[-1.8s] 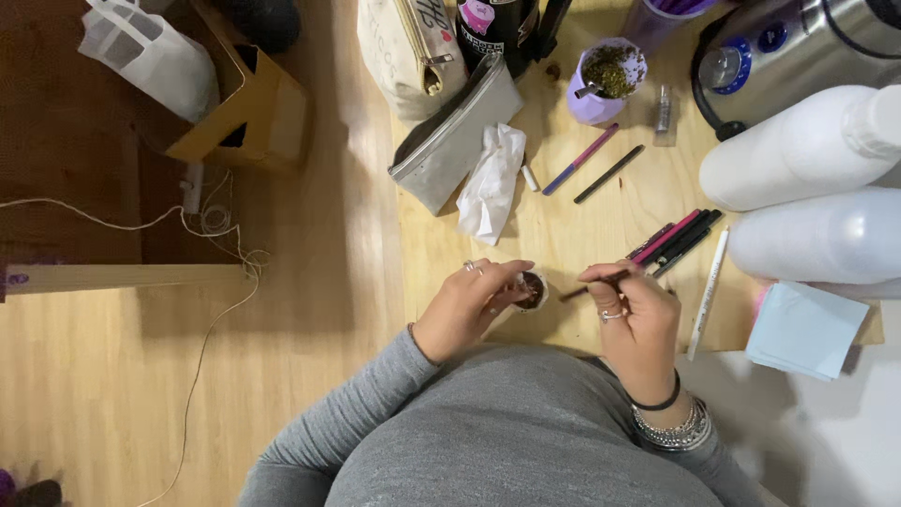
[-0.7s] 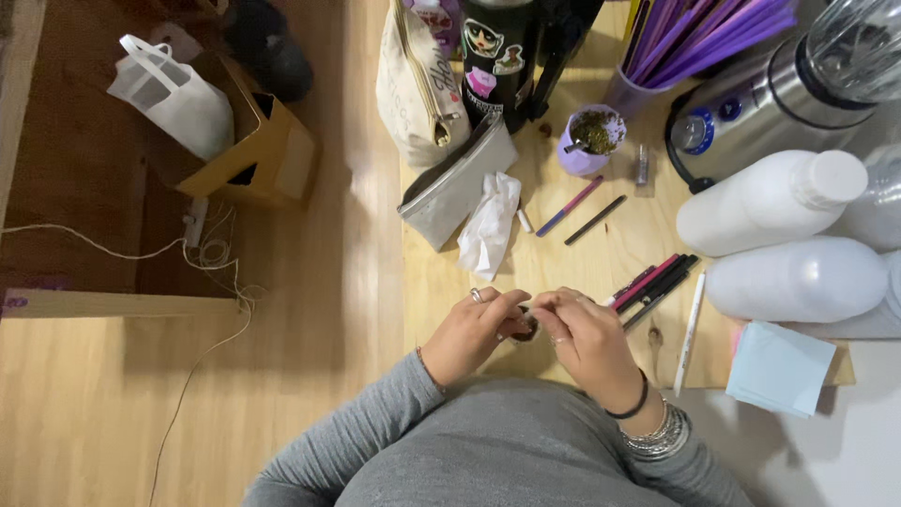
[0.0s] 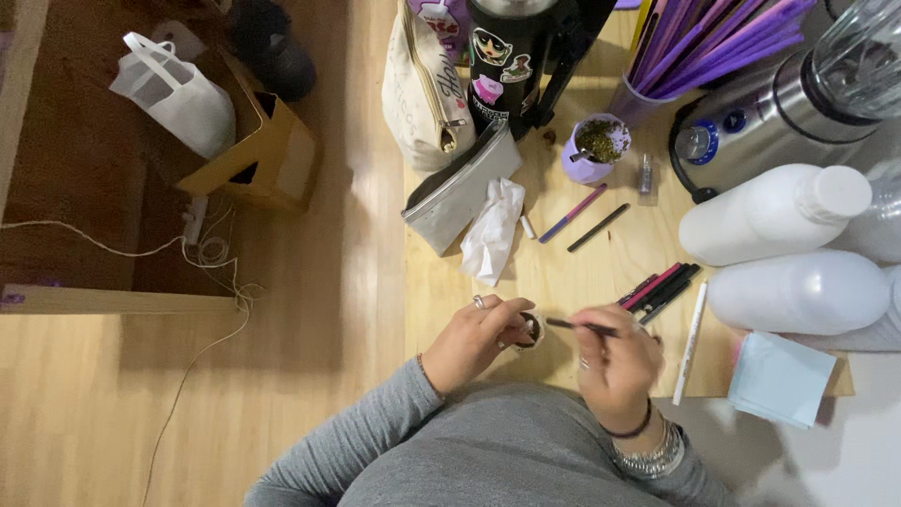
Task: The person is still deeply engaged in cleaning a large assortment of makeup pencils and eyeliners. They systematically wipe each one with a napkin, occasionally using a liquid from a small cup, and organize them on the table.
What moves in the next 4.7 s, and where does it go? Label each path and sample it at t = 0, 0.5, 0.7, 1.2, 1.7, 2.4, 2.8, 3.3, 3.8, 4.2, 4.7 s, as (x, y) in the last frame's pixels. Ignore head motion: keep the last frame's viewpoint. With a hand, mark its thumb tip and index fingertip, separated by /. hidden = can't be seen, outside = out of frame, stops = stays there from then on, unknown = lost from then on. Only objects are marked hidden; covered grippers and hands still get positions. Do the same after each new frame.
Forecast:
black makeup pencil: (581, 327) (570, 352) (567, 363) (566, 365) (590, 356) (646, 344) (624, 342) (609, 330) (641, 373) (627, 385) (611, 375)
small clear pencil sharpener: (517, 317) (510, 316) (506, 318) (509, 327) (479, 296) stops
white pencil cap: (528, 227) (528, 227) (528, 227) (528, 227) (528, 227) hidden hidden hidden (569, 342) (569, 347) (568, 349)
left hand: (524, 334)/(529, 307) (516, 336)/(513, 312) (513, 334)/(514, 319) (521, 342)/(516, 326) (498, 313)/(487, 292) (511, 243)/(523, 240) (505, 229)/(517, 222) (512, 247)/(515, 237) (556, 332)/(578, 335) (561, 340)/(577, 342) (566, 352)/(579, 347)
right hand: (568, 324)/(563, 320) (569, 357)/(572, 350) (570, 368)/(563, 353) (563, 366)/(564, 354) (586, 354)/(588, 344) (644, 337)/(635, 335) (614, 350)/(623, 344) (606, 345)/(612, 331) (633, 369)/(645, 363) (622, 383)/(628, 373) (615, 381)/(624, 372)

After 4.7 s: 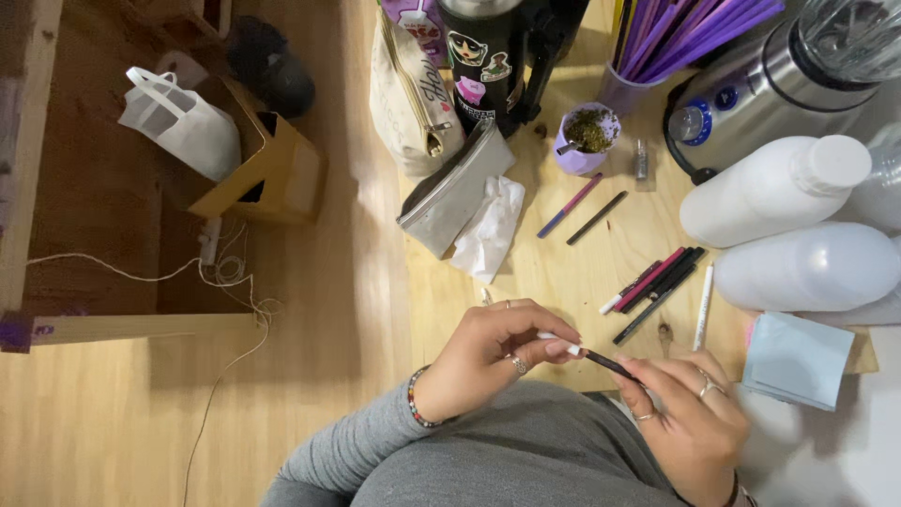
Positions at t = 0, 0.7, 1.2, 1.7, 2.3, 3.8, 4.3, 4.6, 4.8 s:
black makeup pencil: (614, 368) (591, 350) hidden hidden hidden hidden hidden hidden hidden
brown makeup pencil: (641, 277) (641, 277) (641, 277) (641, 277) (634, 279) (545, 354) (470, 287) (508, 304) (541, 318)
white pencil cap: (563, 345) (540, 329) hidden hidden hidden hidden hidden hidden hidden
white pencil cap: (610, 303) (610, 303) (610, 303) (610, 303) (600, 298) (622, 323) (588, 294) (575, 283) (575, 283)
left hand: (563, 348)/(576, 342) (570, 349)/(570, 334) (418, 190)/(420, 182) (446, 174)/(427, 193) (424, 249)/(424, 233) (513, 351)/(535, 364) (480, 289)/(484, 282) (513, 314)/(517, 307) (471, 300)/(489, 289)
right hand: (619, 374)/(627, 363) (592, 353)/(595, 341) (629, 329)/(628, 317) (638, 326)/(631, 316) (617, 301)/(606, 301) (628, 324)/(614, 317) (574, 282)/(580, 262) (524, 333)/(522, 325) (548, 343)/(554, 334)

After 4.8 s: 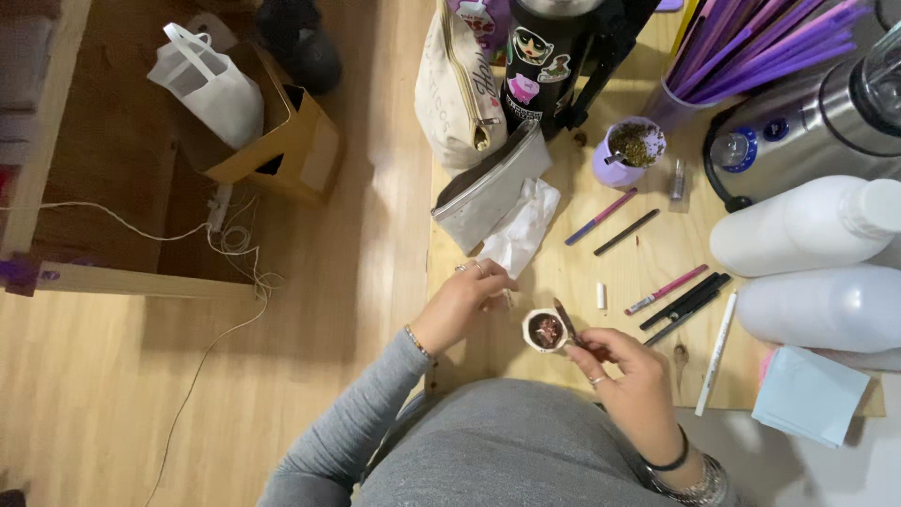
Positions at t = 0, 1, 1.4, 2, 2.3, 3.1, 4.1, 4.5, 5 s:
brown makeup pencil: (569, 325) (591, 359) (582, 361) (572, 354) (576, 360) (578, 351) (569, 340) (587, 370) (594, 350)
small clear pencil sharpener: (508, 297) (545, 344) (545, 350) (549, 344) (555, 353) (553, 333) (558, 331) (561, 342) (558, 335)
left hand: (495, 299)/(514, 291) (532, 342)/(542, 334) (545, 361)/(558, 337) (540, 348)/(552, 339) (523, 354)/(561, 343) (559, 340)/(547, 357) (559, 335)/(559, 347) (532, 331)/(568, 335) (547, 325)/(535, 334)
right hand: (571, 351)/(577, 342) (616, 368)/(616, 361) (613, 374)/(612, 365) (584, 376)/(591, 355) (591, 382)/(592, 364) (566, 366)/(567, 360) (582, 361)/(565, 358) (581, 363)/(588, 392) (590, 363)/(584, 388)

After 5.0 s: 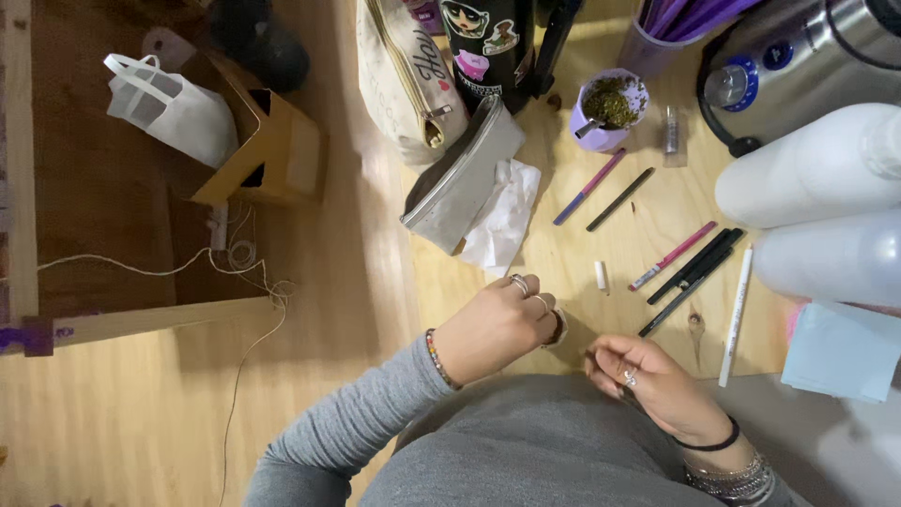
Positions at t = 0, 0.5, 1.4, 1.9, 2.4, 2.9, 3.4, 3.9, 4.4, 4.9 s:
brown makeup pencil: (594, 342) (596, 318) (597, 313) (594, 313) (586, 316) (588, 320) (584, 316) (582, 320) (628, 309) (606, 369)
small clear pencil sharpener: (556, 329) (552, 322) (543, 322) (538, 318) (540, 323) (534, 325) (517, 317) (515, 312) (504, 320) (528, 340)
left hand: (542, 320)/(530, 332) (559, 347)/(552, 318) (553, 348)/(542, 324) (551, 349)/(541, 324) (553, 358)/(541, 331) (545, 358)/(531, 338) (530, 336)/(528, 322) (528, 329)/(524, 322) (514, 346)/(520, 329) (540, 362)/(541, 339)
right hand: (597, 349)/(594, 376) (568, 334)/(579, 331) (555, 334)/(566, 329) (555, 324)/(563, 318) (544, 326)/(551, 318) (554, 321)/(553, 317) (553, 328)/(559, 302) (558, 324)/(551, 298) (615, 313)/(595, 322) (562, 361)/(573, 360)

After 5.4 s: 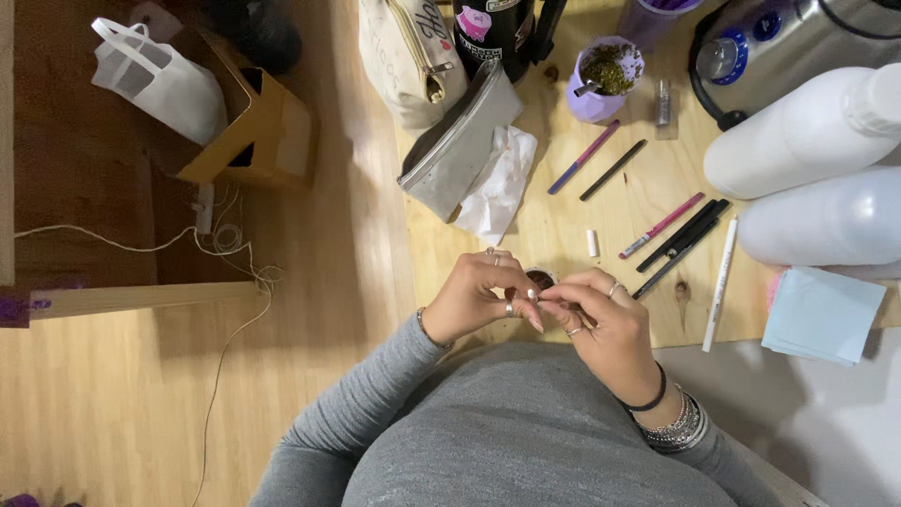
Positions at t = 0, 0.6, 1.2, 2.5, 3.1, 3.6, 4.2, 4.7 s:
brown makeup pencil: (583, 315) (581, 313) (579, 299) (582, 300) (580, 298) hidden hidden (581, 306)

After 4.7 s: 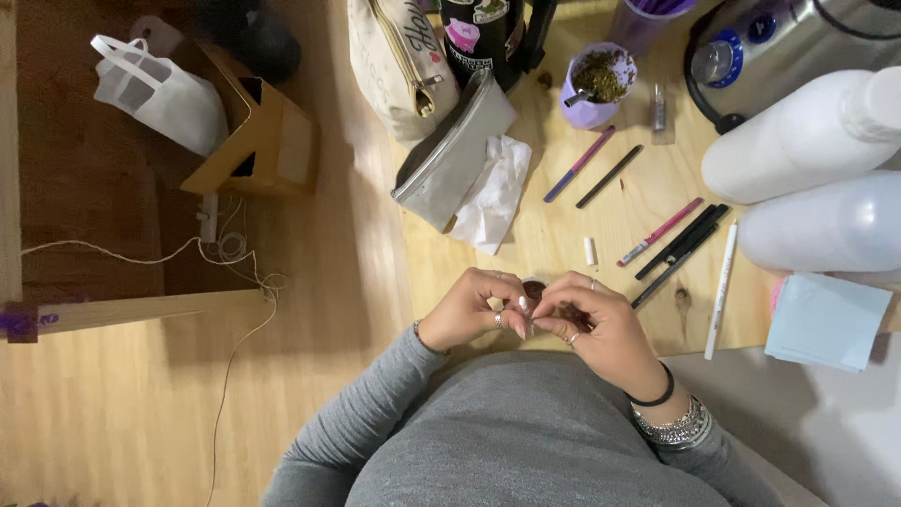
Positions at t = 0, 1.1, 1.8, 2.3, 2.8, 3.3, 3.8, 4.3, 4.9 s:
brown makeup pencil: (577, 318) (558, 308) (577, 308) (622, 307) (600, 324) (593, 325) (585, 330) (393, 196) hidden
small clear pencil sharpener: (525, 310) (479, 290) hidden hidden hidden hidden hidden hidden (491, 283)
white pencil cap: (590, 251) (590, 251) (590, 251) (586, 250) (539, 293) (543, 302) (548, 315) hidden hidden
left hand: (535, 335)/(526, 324) (496, 307)/(490, 291) (536, 259)/(535, 252) (583, 247)/(579, 237) (527, 275)/(541, 286) (533, 287)/(544, 296) (540, 312)/(555, 309) (408, 184)/(408, 170) (438, 227)/(425, 236)
right hand: (532, 322)/(535, 312) (540, 307)/(530, 292) (538, 308)/(542, 299) (593, 299)/(580, 308) (584, 325)/(554, 305) (580, 326)/(557, 307) (554, 329)/(550, 328) (589, 284)/(581, 283) (576, 311)/(558, 291)

